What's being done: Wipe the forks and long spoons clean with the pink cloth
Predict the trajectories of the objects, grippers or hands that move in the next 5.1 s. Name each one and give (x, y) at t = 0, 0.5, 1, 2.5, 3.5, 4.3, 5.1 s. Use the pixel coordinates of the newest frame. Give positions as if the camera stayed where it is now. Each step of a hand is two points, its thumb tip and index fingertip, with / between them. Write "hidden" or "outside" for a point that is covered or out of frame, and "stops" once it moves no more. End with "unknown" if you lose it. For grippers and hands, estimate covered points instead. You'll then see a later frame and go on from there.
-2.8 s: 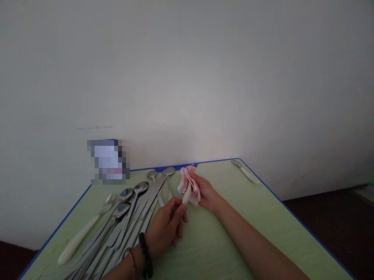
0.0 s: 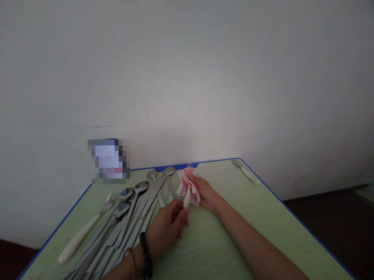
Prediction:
left hand: (189, 208)/(187, 216) (188, 207)/(187, 216) (189, 208)/(187, 217) (189, 209)/(187, 217) (185, 204)/(186, 218) (190, 209)/(186, 224) (190, 208)/(185, 221)
right hand: (189, 170)/(185, 184) (189, 170)/(185, 184) (189, 170)/(185, 184) (188, 170)/(185, 185) (186, 178)/(179, 187) (187, 175)/(184, 184) (186, 176)/(185, 174)

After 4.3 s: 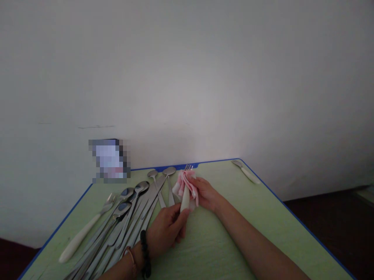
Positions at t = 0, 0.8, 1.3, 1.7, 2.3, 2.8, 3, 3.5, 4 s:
left hand: (190, 209)/(187, 224) (190, 208)/(185, 221) (189, 210)/(189, 216) (191, 212)/(189, 218) (191, 213)/(190, 219) (192, 213)/(190, 219) (190, 211)/(189, 219) (182, 200)/(180, 188) (186, 205)/(185, 191)
right hand: (188, 176)/(184, 184) (187, 176)/(185, 174) (185, 178)/(184, 176) (184, 179)/(184, 177) (184, 179)/(183, 179) (185, 182)/(184, 178) (185, 181)/(183, 177) (191, 170)/(185, 172) (186, 176)/(183, 176)

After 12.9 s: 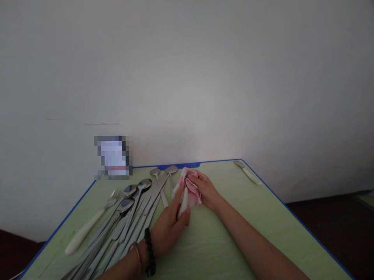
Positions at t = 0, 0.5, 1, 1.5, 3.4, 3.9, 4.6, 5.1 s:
white-handled fork: (185, 194) (185, 191) (184, 190) (183, 189) (181, 188) (178, 185) (178, 185) (183, 186)
pink and white cloth: (189, 186) (189, 191) (189, 189) (191, 186) (192, 190) (189, 188) (191, 177) (189, 178)
left hand: (189, 209)/(184, 182) (188, 202)/(185, 183) (186, 200)/(182, 181) (185, 199)/(180, 180) (186, 198)/(187, 195) (183, 195)/(184, 200) (182, 196)/(179, 184) (184, 197)/(181, 182)
right hand: (188, 175)/(186, 172) (187, 178)/(184, 177) (194, 169)/(187, 174) (197, 174)/(189, 174) (190, 174)/(185, 179) (190, 184)/(182, 174) (195, 169)/(193, 167) (201, 165)/(188, 168)

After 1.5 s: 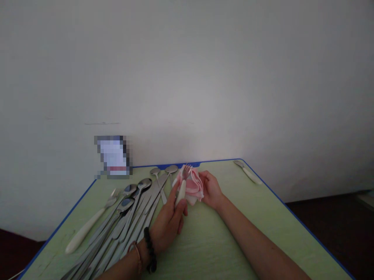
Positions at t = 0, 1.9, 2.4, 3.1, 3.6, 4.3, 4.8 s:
white-handled fork: (183, 188) (181, 187) (177, 184) (178, 184) (182, 186) (191, 186) (193, 192)
pink and white cloth: (191, 185) (192, 189) (189, 187) (191, 176) (188, 177) (187, 175) (185, 179)
left hand: (185, 198)/(180, 179) (186, 197)/(187, 194) (183, 194)/(183, 199) (182, 195)/(179, 183) (184, 196)/(181, 181) (188, 203)/(192, 193) (190, 204)/(194, 199)
right hand: (197, 174)/(188, 173) (190, 173)/(184, 178) (190, 183)/(181, 173) (195, 168)/(193, 167) (201, 164)/(187, 167) (194, 167)/(190, 165) (191, 170)/(189, 169)

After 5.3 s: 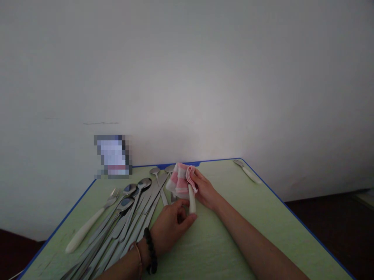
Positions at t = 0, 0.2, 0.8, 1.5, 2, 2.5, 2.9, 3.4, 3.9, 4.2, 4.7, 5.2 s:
white-handled fork: (191, 191) (188, 190) (188, 188) (187, 186) (189, 189) (196, 196) (198, 206) (198, 208) (187, 187) (182, 178) stops
pink and white cloth: (182, 180) (182, 179) (189, 180) (185, 180) (186, 183) (189, 194) (188, 207) (187, 212) (191, 194) (186, 181) (184, 184) (176, 183)
left hand: (195, 213)/(193, 209) (189, 208)/(189, 215) (186, 199)/(186, 215) (188, 199)/(185, 217) (191, 205)/(180, 228) (168, 186)/(164, 205) (172, 191)/(165, 215) (175, 196)/(170, 211) (167, 185)/(165, 202) (167, 185)/(166, 198) (174, 188)/(176, 200) (184, 196)/(182, 208)
right hand: (189, 172)/(187, 170) (190, 170)/(187, 169) (191, 176)/(190, 175) (190, 170)/(185, 173) (191, 173)/(185, 174) (185, 185)/(184, 188) (183, 198)/(186, 203) (181, 201)/(181, 205) (188, 179)/(191, 173) (190, 171)/(184, 171) (188, 175)/(183, 175) (186, 182)/(182, 183)

